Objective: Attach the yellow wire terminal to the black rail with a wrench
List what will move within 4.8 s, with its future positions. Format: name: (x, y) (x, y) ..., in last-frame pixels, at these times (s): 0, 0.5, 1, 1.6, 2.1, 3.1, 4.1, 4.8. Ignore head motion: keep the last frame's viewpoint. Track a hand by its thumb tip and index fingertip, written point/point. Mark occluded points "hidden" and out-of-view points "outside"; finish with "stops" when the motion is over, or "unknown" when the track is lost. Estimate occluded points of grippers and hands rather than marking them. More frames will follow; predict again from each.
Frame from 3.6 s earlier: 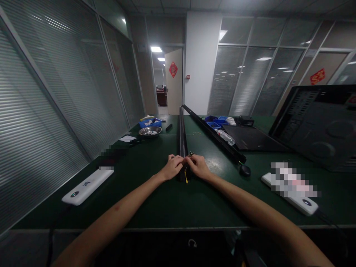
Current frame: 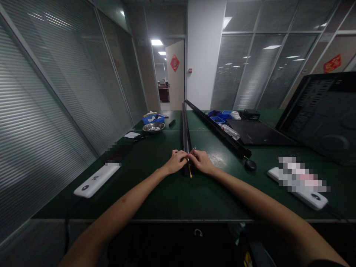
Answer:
left hand: (191, 161)/(190, 157) (191, 161)/(190, 157) (192, 156)/(191, 151) (197, 149)/(194, 148) (199, 149)/(195, 148) (196, 151)/(195, 148) (188, 150)/(185, 149) (187, 148)/(186, 145)

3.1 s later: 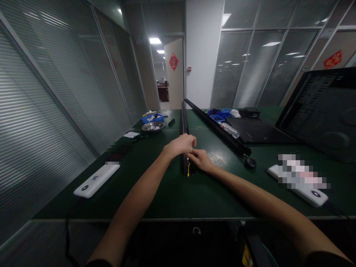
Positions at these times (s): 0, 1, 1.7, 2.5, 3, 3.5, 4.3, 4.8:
left hand: (196, 149)/(194, 146) (187, 149)/(185, 147) (186, 147)/(185, 144) (202, 148)/(199, 146) (200, 148)/(197, 146) (200, 150)/(197, 148) (198, 151)/(195, 150) (186, 149)/(191, 149)

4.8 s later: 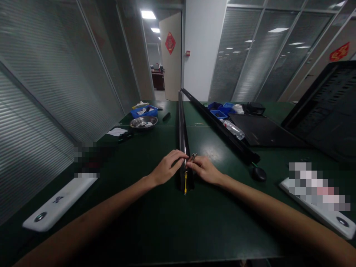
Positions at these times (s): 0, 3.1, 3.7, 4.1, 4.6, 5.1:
small silver wrench: (191, 159) hidden (193, 155) (195, 151) (192, 155) (192, 155)
short yellow wire with ring terminals: (186, 183) hidden hidden hidden (186, 193) (186, 193)
right hand: (186, 166)/(188, 169) (185, 164)/(184, 168) (190, 153)/(190, 159) (195, 148)/(192, 155) (193, 152)/(192, 158) (192, 153)/(190, 158)

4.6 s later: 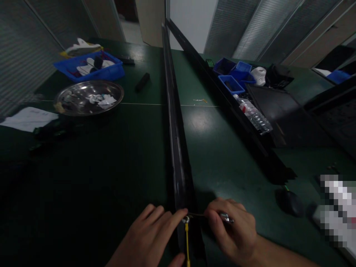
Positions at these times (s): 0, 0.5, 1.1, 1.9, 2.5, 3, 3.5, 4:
small silver wrench: (210, 217) (208, 214) (202, 208) (198, 208) (206, 211) (208, 220) hidden hidden
left hand: (177, 246)/(189, 215) (169, 234)/(189, 214) (163, 222)/(185, 206) (162, 224)/(186, 209) (162, 225)/(187, 210) (162, 226)/(187, 211) (165, 239)/(184, 218) (162, 239)/(185, 218)
right hand: (212, 212)/(207, 219) (208, 210)/(204, 218) (199, 209)/(195, 217) (198, 213)/(193, 218) (204, 207)/(198, 218) (204, 212)/(197, 223) unknown

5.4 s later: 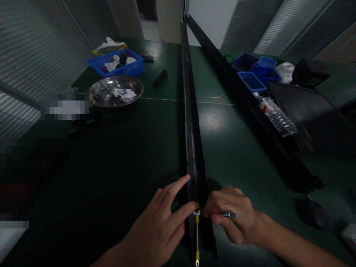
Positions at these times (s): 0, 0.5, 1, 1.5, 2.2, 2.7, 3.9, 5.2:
small silver wrench: (217, 214) (221, 208) (223, 214) (224, 219) (222, 218) (219, 217) (224, 228) (222, 229)
short yellow wire with ring terminals: (197, 239) (199, 249) (198, 244) (197, 241) (196, 240) stops
left hand: (175, 216)/(198, 205) (192, 210)/(207, 209) (191, 211)/(208, 208) (193, 212)/(207, 211) (191, 213)/(204, 214) stops
right hand: (214, 221)/(206, 221) (218, 205)/(213, 216) (219, 209)/(214, 220) (218, 217)/(213, 226) (217, 219)/(208, 227) (216, 219)/(209, 226) (216, 216)/(207, 219) (214, 219)/(206, 224)

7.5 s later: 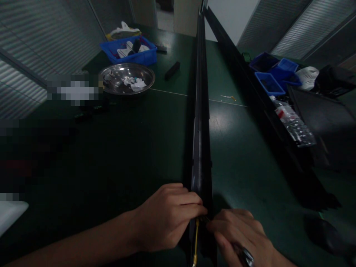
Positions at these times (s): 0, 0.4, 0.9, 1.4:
right hand: (220, 232)/(210, 236) (221, 234)/(210, 236) (222, 239)/(207, 234) (224, 225)/(210, 230)

